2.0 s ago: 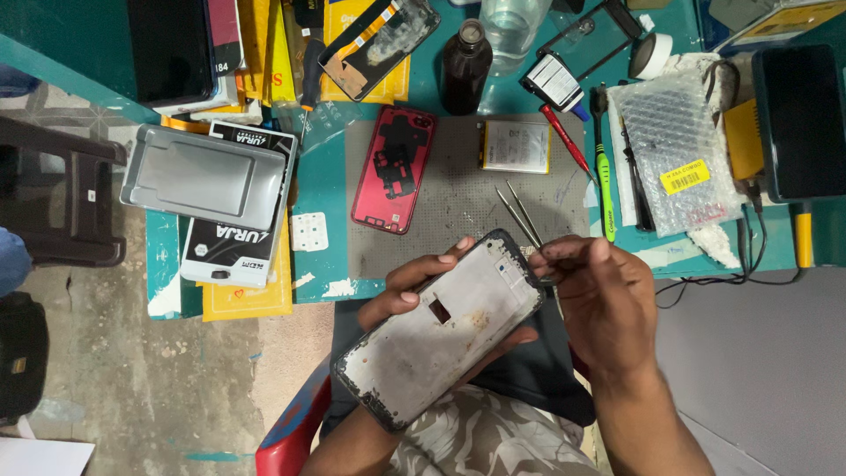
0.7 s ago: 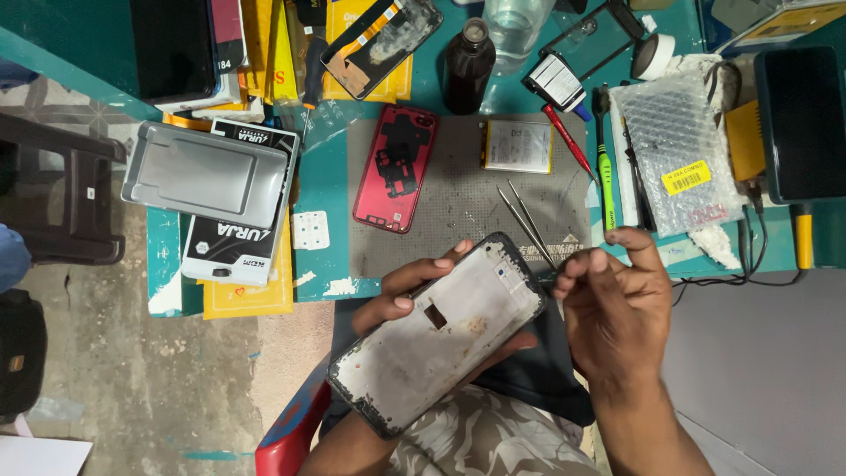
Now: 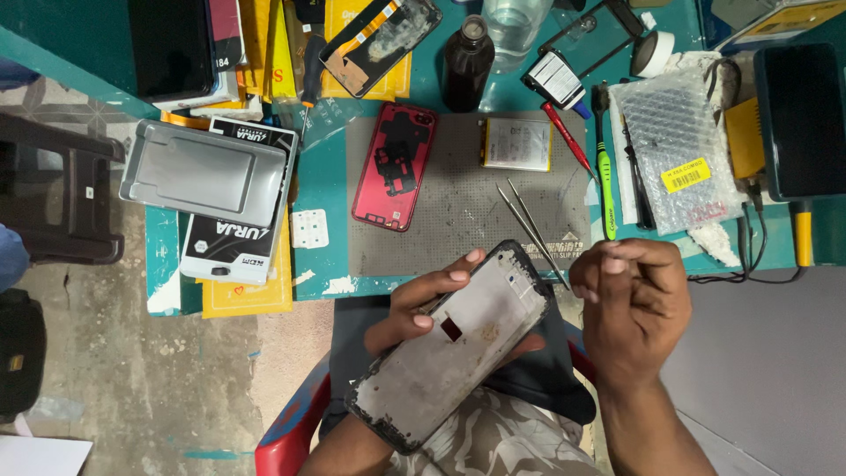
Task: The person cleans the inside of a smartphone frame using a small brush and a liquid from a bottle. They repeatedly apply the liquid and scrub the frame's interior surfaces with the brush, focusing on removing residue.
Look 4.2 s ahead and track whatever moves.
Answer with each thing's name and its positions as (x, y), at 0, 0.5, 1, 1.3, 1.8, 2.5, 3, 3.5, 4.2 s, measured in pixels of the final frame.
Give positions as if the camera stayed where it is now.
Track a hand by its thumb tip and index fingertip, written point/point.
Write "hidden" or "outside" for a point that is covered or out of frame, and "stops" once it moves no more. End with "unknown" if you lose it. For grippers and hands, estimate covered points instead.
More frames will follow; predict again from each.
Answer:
silver smartphone frame: (449, 346) (478, 359) (465, 357) (482, 363) (498, 371) (484, 366) (457, 359) (451, 353) (436, 347)
left hand: (535, 345)/(439, 313) (476, 353)/(492, 306) (485, 355)/(466, 322) (483, 352)/(487, 304) (515, 352)/(498, 366) (481, 366)/(488, 312) (511, 361)/(464, 339) (530, 342)/(431, 317) (530, 333)/(462, 254)
right hand: (602, 264)/(617, 250) (548, 280)/(576, 257) (557, 276)/(601, 263) (547, 276)/(587, 246) (538, 279)/(584, 258) (535, 281)/(601, 261) (541, 283)/(608, 269) (548, 283)/(616, 281) (564, 262)/(605, 220)

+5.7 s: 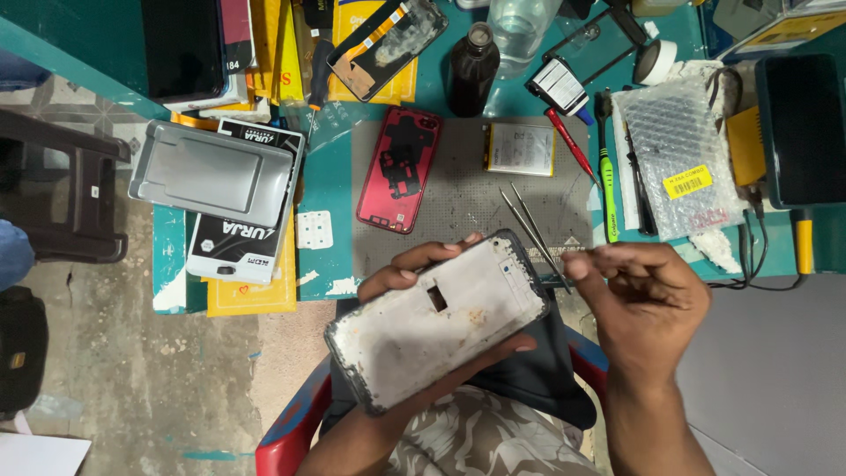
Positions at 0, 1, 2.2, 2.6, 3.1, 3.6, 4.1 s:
silver smartphone frame: (438, 323) (468, 292) (402, 259) (446, 294) (465, 305) (468, 313) (470, 313)
dark brown bottle: (472, 71) (472, 71) (590, 191) (608, 230) (614, 240) (614, 229) (611, 227)
left hand: (525, 351)/(425, 265) (459, 400)/(441, 240) (363, 365)/(356, 162) (405, 414)/(405, 187) (446, 449)/(404, 186) (444, 458)/(410, 192) (442, 457)/(412, 194)
right hand: (578, 257)/(599, 253) (527, 196)/(518, 172) (556, 208)/(632, 165) (604, 249)/(610, 233) (605, 260)/(603, 260) (605, 246)/(598, 249) (600, 244)/(598, 246)

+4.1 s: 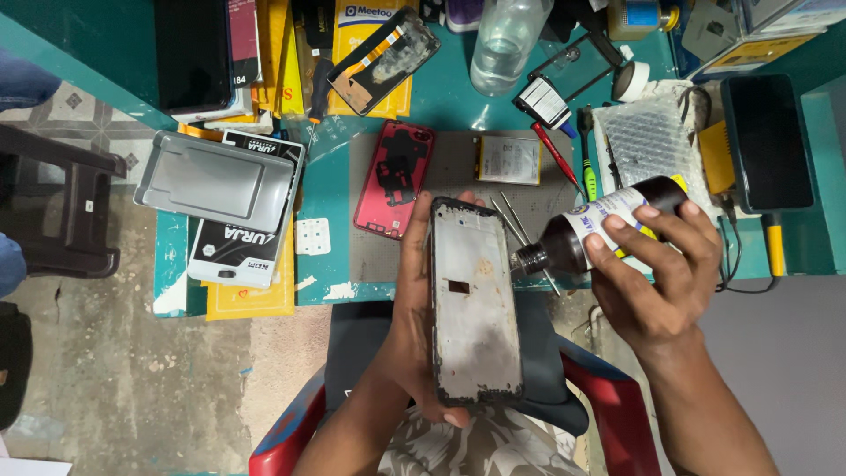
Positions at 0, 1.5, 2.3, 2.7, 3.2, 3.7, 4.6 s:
silver smartphone frame: (476, 300) (447, 298) (478, 234) stops
dark brown bottle: (603, 227) (474, 85) (470, 75) stops
metal tweezers: (514, 226) (514, 226) (546, 149) (583, 154) (576, 164) stops
left hand: (454, 422)/(420, 197) (478, 389)/(416, 255) (496, 309)/(462, 176) (494, 307)/(458, 169) stops
right hand: (593, 246)/(591, 245) (455, 113)/(494, 61) (525, 241)/(527, 213) (528, 256)/(515, 224) (518, 253)/(505, 226) (513, 245)/(503, 222) (510, 249)/(497, 217)

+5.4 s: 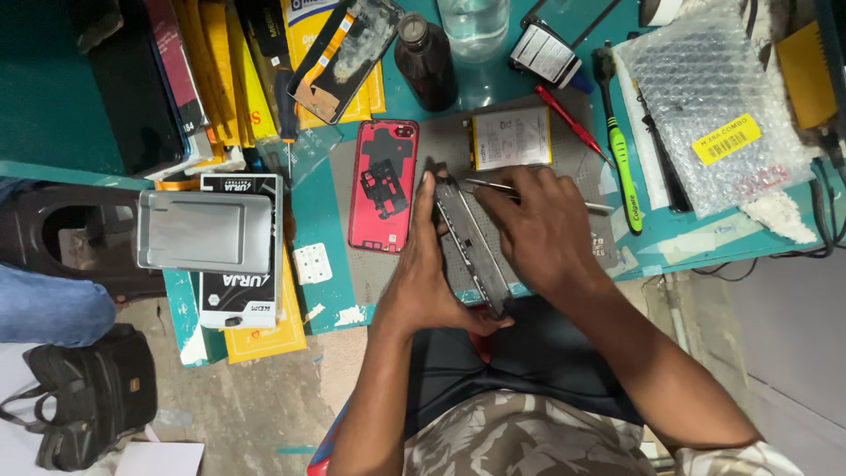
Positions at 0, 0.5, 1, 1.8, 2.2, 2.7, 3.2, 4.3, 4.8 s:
metal tweezers: (500, 188) (492, 182) (490, 183) (509, 224) (507, 225) (506, 222) (506, 213) (493, 197) (489, 185)
right hand: (501, 215)/(480, 187) (491, 209)/(472, 181) (491, 213)/(473, 184) (514, 255)/(491, 226) (514, 257)/(493, 229) (507, 250)/(487, 222) (502, 246)/(486, 214) (491, 230)/(476, 197) (488, 215)/(467, 184)

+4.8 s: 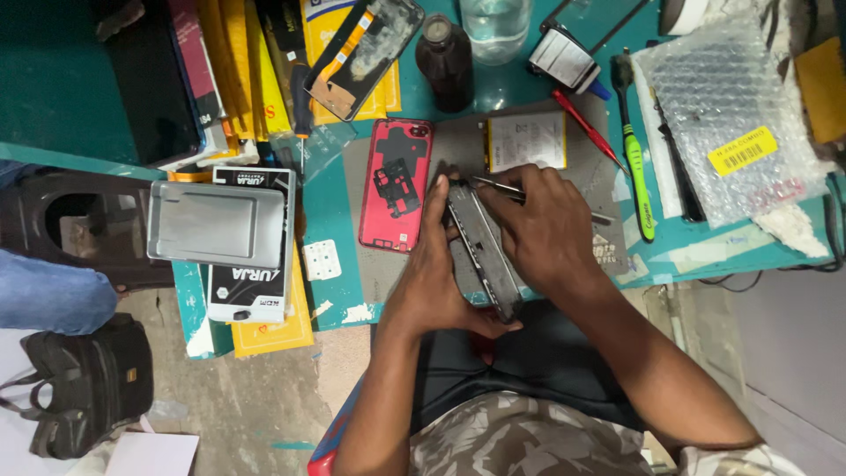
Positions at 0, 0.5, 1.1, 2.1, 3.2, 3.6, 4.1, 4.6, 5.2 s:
silver smartphone frame: (484, 250) (483, 252) (483, 253) (448, 318) (446, 318) (446, 333) (459, 372) (453, 392) (450, 365)
metal tweezers: (505, 188) (504, 196) (515, 221) (553, 210) stops
green and black toothbrush: (632, 151) (632, 151) (632, 151) (636, 148) (511, 304) (535, 319) (644, 287) (520, 317) (604, 410)
left hand: (513, 332)/(435, 177) (511, 333)/(435, 180) (514, 335)/(437, 184) (460, 359)/(339, 252) (426, 323)/(374, 272) (369, 338)/(371, 255) (356, 360)/(389, 266) outside/(373, 361) (381, 369)/(389, 268)
right hand: (500, 218)/(480, 186) (500, 225)/(486, 193) (518, 250)/(494, 222) (614, 144)/(624, 125) (545, 330)/(504, 277) (596, 367)/(547, 312) (657, 308)/(647, 272) (573, 355)/(533, 305) (655, 423)/(603, 389)

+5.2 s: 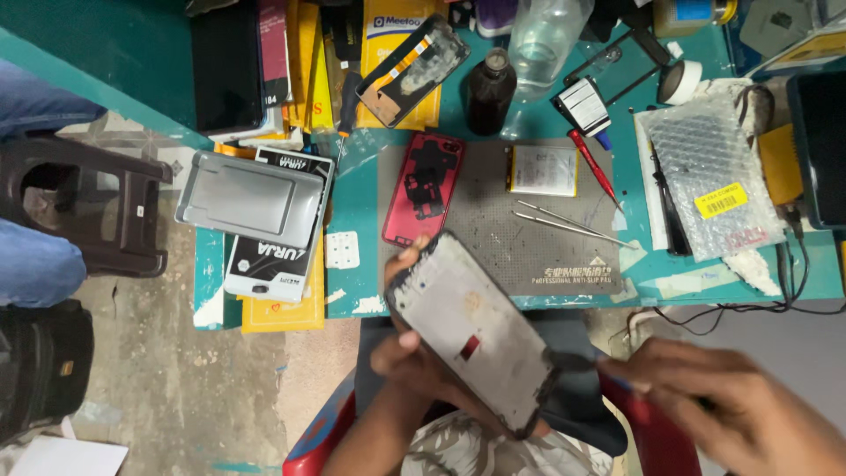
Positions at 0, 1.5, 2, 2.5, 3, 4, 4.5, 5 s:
silver smartphone frame: (472, 335) (475, 328) (483, 330) (506, 350) (485, 321) (449, 339) (462, 353) (468, 342)
green and black toothbrush: (608, 370) (623, 198) stops
left hand: (412, 331)/(420, 247) (442, 336)/(374, 271) (389, 308)/(418, 234) (465, 397)/(449, 299) (449, 318)/(413, 276) (442, 292)/(476, 209) (484, 319)/(492, 222) (481, 300)/(512, 240)
right hand: (645, 388)/(604, 358) (578, 347)/(558, 319) (566, 341)/(559, 326) (567, 330)/(564, 338) (603, 303)/(559, 305) (628, 296)/(629, 304) (626, 309)/(635, 302) (611, 310)/(605, 303)

